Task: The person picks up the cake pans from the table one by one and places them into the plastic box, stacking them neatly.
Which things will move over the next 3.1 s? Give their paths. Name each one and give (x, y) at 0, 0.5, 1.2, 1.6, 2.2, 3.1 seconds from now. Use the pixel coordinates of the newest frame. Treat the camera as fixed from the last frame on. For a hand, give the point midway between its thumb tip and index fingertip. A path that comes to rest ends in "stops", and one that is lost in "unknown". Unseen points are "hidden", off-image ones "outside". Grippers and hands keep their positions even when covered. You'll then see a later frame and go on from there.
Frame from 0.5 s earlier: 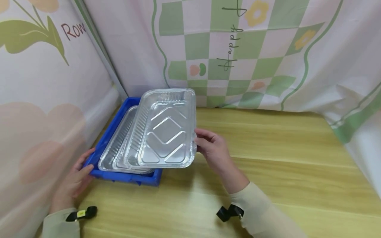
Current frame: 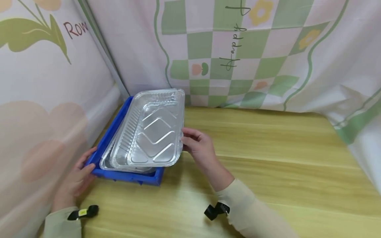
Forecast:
rectangular aluminum foil cake pan: (152, 128) (144, 131) (138, 131) (140, 134) stops
right hand: (188, 135) (176, 136) (169, 135) (167, 136) (167, 141) (187, 142)

